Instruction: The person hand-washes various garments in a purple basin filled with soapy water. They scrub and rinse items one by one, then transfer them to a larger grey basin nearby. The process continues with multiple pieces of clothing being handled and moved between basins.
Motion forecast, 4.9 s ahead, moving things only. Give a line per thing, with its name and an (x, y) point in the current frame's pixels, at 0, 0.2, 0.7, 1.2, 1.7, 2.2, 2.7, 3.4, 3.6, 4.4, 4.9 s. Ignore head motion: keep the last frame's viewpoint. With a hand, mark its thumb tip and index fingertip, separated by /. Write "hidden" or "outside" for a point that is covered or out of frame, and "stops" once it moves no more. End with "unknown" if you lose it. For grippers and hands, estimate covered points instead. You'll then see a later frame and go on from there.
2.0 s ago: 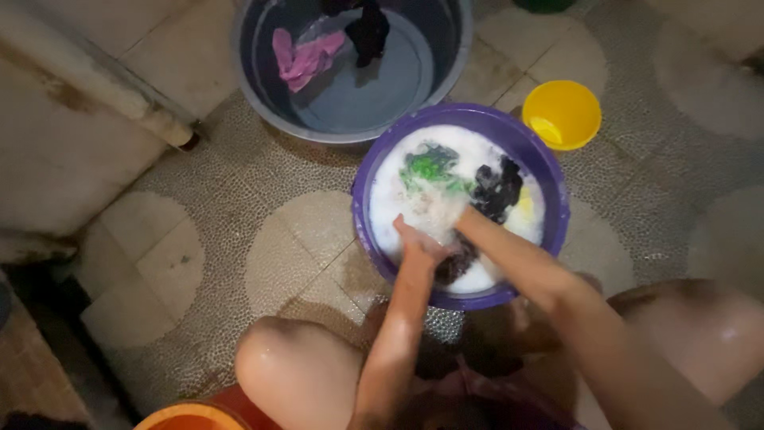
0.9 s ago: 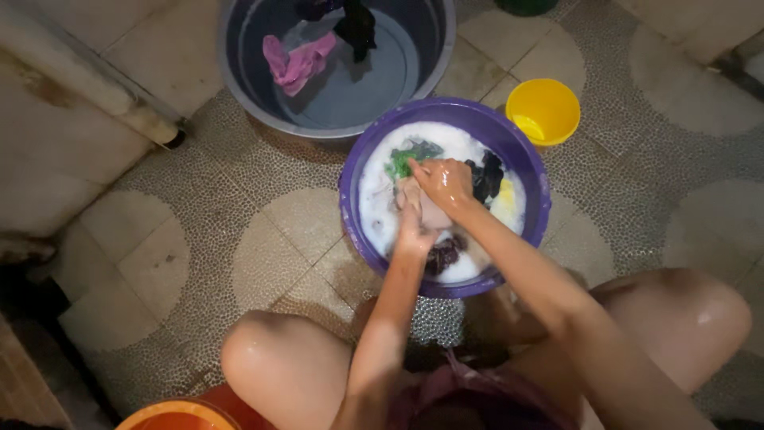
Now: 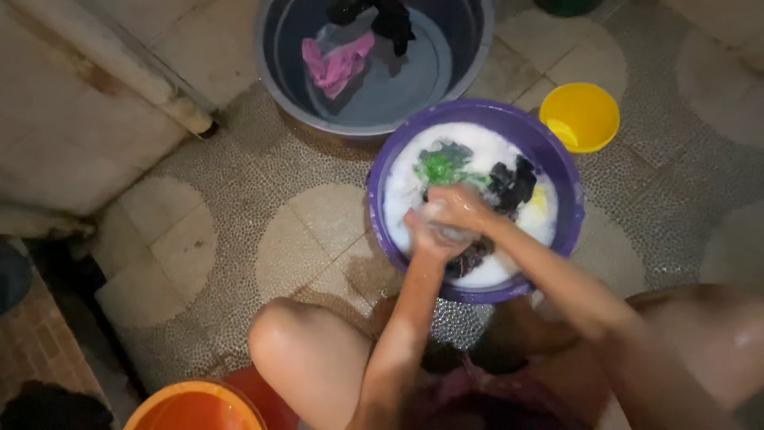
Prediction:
beige padded bra: (444, 222) (443, 223) (485, 208) (479, 215) (473, 199) (469, 195) (406, 59) (386, 44) stops
off-white garment: hidden hidden hidden hidden hidden hidden (406, 192) (430, 173) (439, 167) (480, 154) (516, 178)
left hand: (411, 211)/(449, 205) (416, 196)/(448, 199) (448, 190)/(466, 182) (467, 206)/(494, 204) (492, 207)/(489, 208) (495, 214)/(486, 201) (417, 213)/(406, 202) (427, 155)/(443, 141) (431, 124)/(448, 98) (405, 158)/(413, 159) (458, 214)/(468, 204)
right hand: (429, 217)/(434, 212) (435, 269)/(446, 256) (463, 149)/(475, 158) (496, 177)/(450, 174) (451, 173)/(457, 166) (445, 185)/(450, 176) (420, 104)/(435, 59) (429, 216)/(429, 198) (454, 201)/(447, 189) (514, 100)/(521, 101) (566, 95)/(547, 113)

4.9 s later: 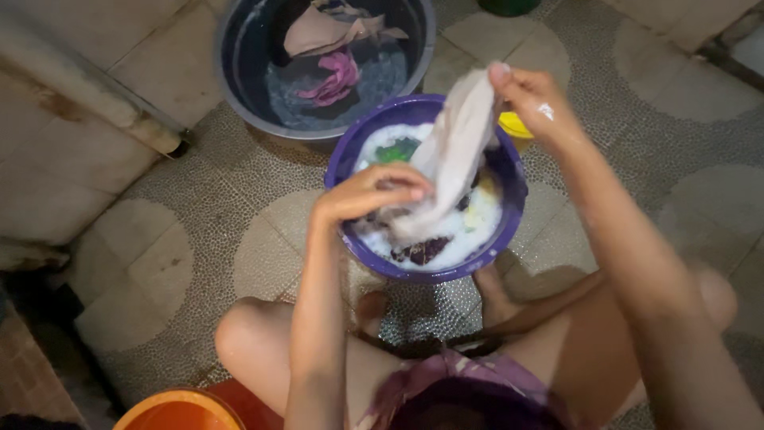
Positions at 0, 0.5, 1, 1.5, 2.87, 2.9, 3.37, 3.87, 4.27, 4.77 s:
off-white garment: (454, 149) (456, 111) (415, 115) (436, 114) (425, 144) (420, 145) (436, 128) (433, 132) (419, 195) (390, 211)
left hand: (405, 187)/(415, 178) (406, 122)/(402, 110) (357, 24)/(365, 12) (415, 196)/(406, 168) (400, 102)/(404, 79) (394, 96)/(399, 72) (321, 94)/(331, 100) (363, 89)/(358, 92) (408, 198)/(398, 193) (396, 199)/(390, 196)
right hand: (487, 70)/(477, 90) (543, 15)/(508, 16) (536, 20)/(524, 36) (505, 7)/(486, 22) (456, 158)/(460, 116) (463, 165)/(464, 114) (524, 54)/(512, 40) (431, 85)/(443, 39) (413, 228)/(410, 198) (387, 228)/(385, 203)

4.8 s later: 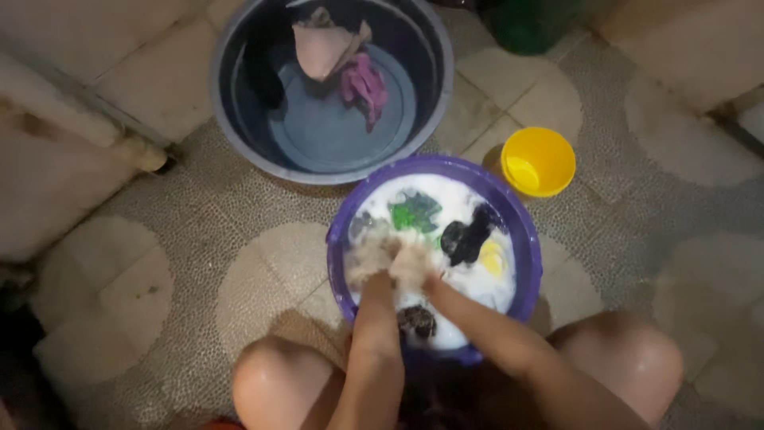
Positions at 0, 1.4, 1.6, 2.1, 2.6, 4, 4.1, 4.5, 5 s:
off-white garment: (392, 257) (441, 277) (424, 272) (420, 262) (419, 265) (425, 268) (444, 270) (423, 261) (451, 268)
left hand: (399, 246)/(393, 240) (452, 187)/(459, 200) (410, 212)/(408, 208) (410, 238)/(405, 231) (383, 246)/(401, 251) (449, 271)/(455, 264) (404, 246)/(438, 242) (415, 221)/(426, 215) (426, 284)/(416, 247)
right hand: (387, 275)/(387, 248) (468, 219)/(492, 167) (437, 252)/(408, 228) (393, 275)/(394, 264) (446, 231)/(440, 254) (425, 259)/(438, 225) (423, 261)/(442, 225) (417, 221)/(419, 219) (442, 222)/(438, 219)

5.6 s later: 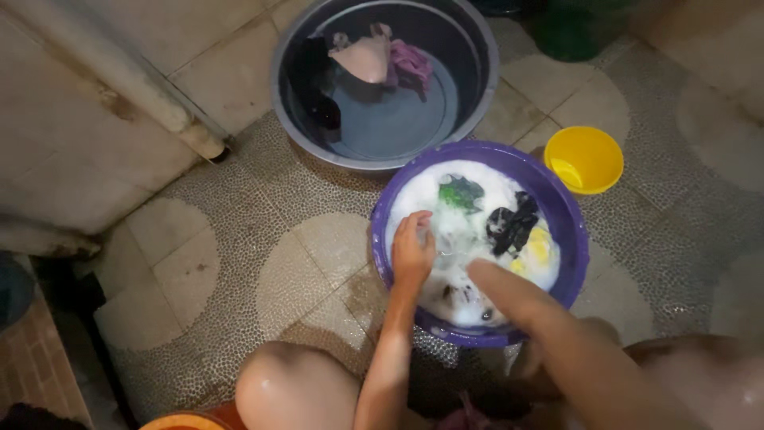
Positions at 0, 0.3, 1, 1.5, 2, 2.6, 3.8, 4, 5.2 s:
off-white garment: (456, 260) (446, 249) (443, 268) (456, 260) (433, 249) (488, 247) (462, 237) (446, 248) (455, 259)
left hand: (429, 232)/(427, 212) (415, 216)/(424, 212) (417, 224)/(431, 222) (482, 241)/(469, 233) (415, 214)/(446, 210) (484, 274)/(476, 251) (438, 230)/(452, 229) (438, 222)/(448, 212) (429, 215)/(463, 222)
right hand: (428, 263)/(424, 251) (427, 248)/(422, 236) (407, 262)/(413, 270) (438, 238)/(439, 218) (423, 279)/(427, 277) (468, 223)/(469, 187) (442, 246)/(445, 232) (421, 288)/(422, 286) (436, 267)/(444, 253)

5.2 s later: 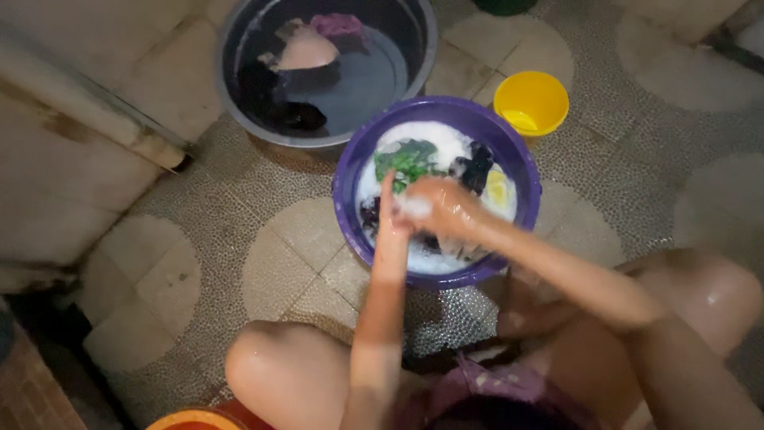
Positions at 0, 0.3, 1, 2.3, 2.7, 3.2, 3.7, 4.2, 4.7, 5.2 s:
off-white garment: (424, 215) (425, 217) (430, 216) (435, 206) (437, 162) (432, 193) (437, 203) (424, 205) (436, 205) (432, 176)
left hand: (394, 179)/(427, 180) (395, 174)/(414, 169) (372, 177)/(402, 168) (377, 175)/(398, 172) (386, 186)/(422, 191) (411, 176)/(424, 175) (412, 171)/(430, 174) (393, 194)/(410, 175) (407, 163)/(413, 158) (412, 178)/(409, 177)
right hand: (404, 223)/(411, 210) (396, 173)/(416, 190) (378, 237)/(383, 226) (432, 225)/(411, 227) (439, 165)/(435, 149) (398, 191)/(408, 203) (413, 168)/(426, 179) (412, 212)/(405, 184) (428, 148)/(428, 172) (466, 116)/(465, 116)

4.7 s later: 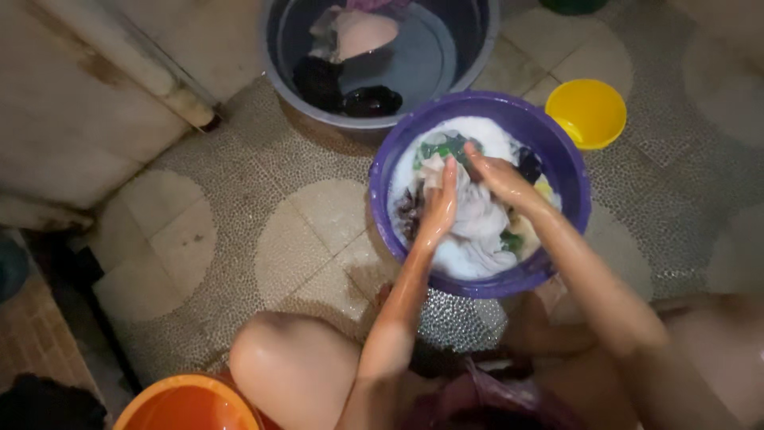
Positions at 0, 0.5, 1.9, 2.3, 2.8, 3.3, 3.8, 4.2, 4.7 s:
off-white garment: (470, 215) (474, 186) (416, 224) (429, 243) (470, 196) (449, 212) (434, 213) (455, 213) (446, 236)
left hand: (449, 168)/(453, 163) (453, 185)/(447, 182) (447, 229)/(438, 208) (426, 202)/(418, 191) (440, 192)/(438, 191) (433, 169)/(441, 177) (429, 173)/(447, 180) (458, 205)/(444, 195) (453, 223)/(442, 215)
right hand: (471, 154)/(466, 179) (522, 128)/(520, 128) (449, 227)/(454, 227) (455, 230)/(458, 229) (509, 178)/(503, 181) (427, 191)/(431, 202) (442, 185)/(448, 205) (462, 198)/(471, 199) (456, 234)/(461, 231)

